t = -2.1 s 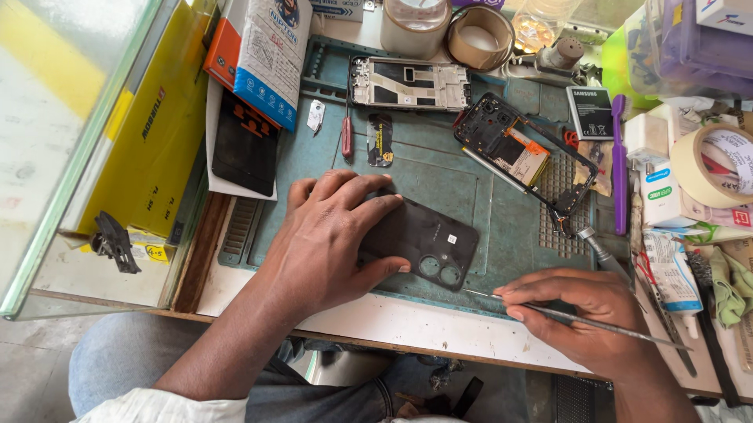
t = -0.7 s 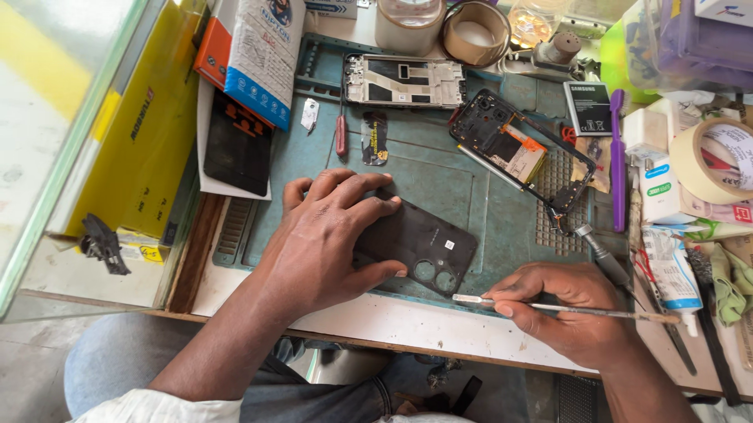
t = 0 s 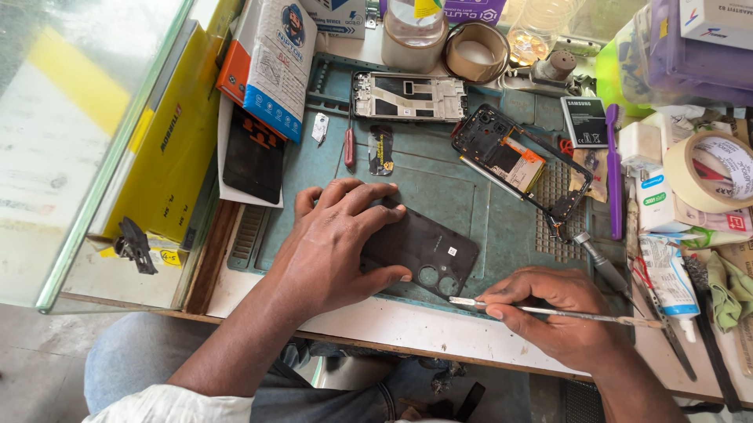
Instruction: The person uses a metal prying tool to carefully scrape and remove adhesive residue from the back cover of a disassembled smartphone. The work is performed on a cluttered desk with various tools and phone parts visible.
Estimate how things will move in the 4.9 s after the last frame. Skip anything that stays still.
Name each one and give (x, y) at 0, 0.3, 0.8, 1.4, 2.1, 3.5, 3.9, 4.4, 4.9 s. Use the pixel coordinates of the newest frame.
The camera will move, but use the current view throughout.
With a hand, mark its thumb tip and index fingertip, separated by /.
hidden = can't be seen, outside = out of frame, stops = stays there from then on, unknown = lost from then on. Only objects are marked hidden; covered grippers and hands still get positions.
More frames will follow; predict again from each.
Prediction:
thin metal prying tool: (555, 311) (557, 314) (552, 311) (554, 308) (551, 311) (537, 319) (519, 326) stops
left hand: (402, 281)/(395, 213) (399, 282)/(395, 213) (399, 282)/(395, 214) (399, 283)/(393, 215) (400, 283)/(394, 214) (393, 266)/(396, 215) stops
right hand: (500, 313)/(498, 305) (499, 312)/(498, 306) (498, 314)/(501, 306) (495, 311)/(498, 309) (488, 311)/(490, 304) (477, 310)/(482, 304) (459, 307)/(465, 302) stops

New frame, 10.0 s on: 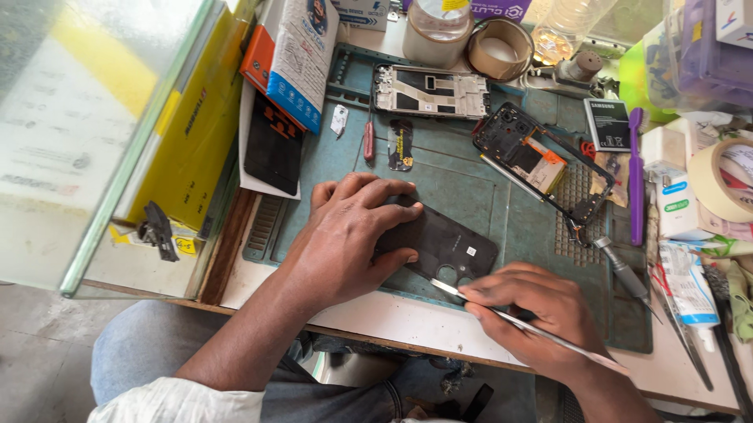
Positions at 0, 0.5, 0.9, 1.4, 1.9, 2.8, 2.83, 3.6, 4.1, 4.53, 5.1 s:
left hand: (409, 262)/(417, 211) (408, 262)/(415, 211) (409, 262)/(416, 213) (410, 262)/(418, 211) (412, 262)/(418, 211) (409, 264)/(417, 209) (410, 263)/(417, 209) (413, 262)/(421, 211) (414, 264)/(423, 212) (416, 268)/(422, 211) (421, 280)/(423, 212)

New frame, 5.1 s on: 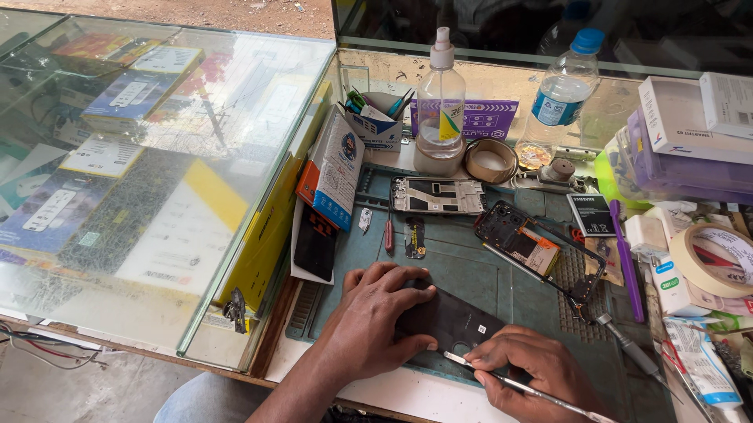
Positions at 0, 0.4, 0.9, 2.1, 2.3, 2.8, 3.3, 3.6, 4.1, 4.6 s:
left hand: (432, 353)/(430, 293) (434, 355)/(429, 294) (434, 356)/(429, 295) (417, 331)/(429, 290) stops

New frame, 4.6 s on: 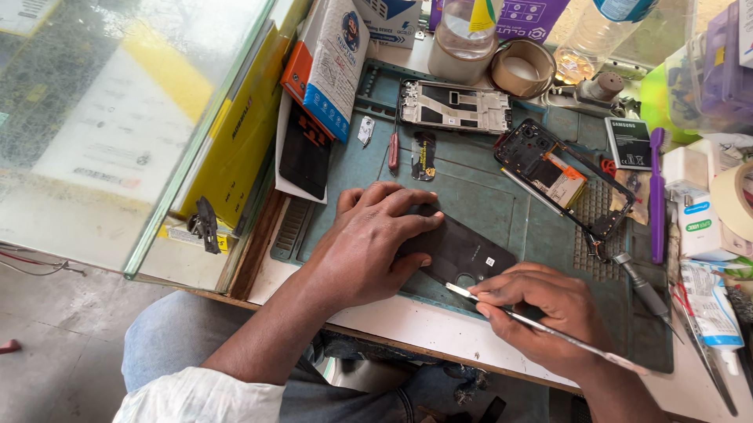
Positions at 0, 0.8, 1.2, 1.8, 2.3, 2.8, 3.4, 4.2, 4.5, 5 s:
thin metal prying tool: (547, 329) (540, 328) (537, 322) (542, 326) (540, 325) (546, 325) (579, 327) (565, 331) (555, 330) (569, 326)
right hand: (483, 312)/(485, 301) (480, 308)/(486, 301) (478, 306)/(483, 297) (478, 307)/(479, 297) (479, 308)/(484, 300) (480, 305)/(485, 296) (513, 304)/(518, 301) (503, 316)/(507, 307) (496, 313)/(503, 304) (503, 313)/(508, 309)

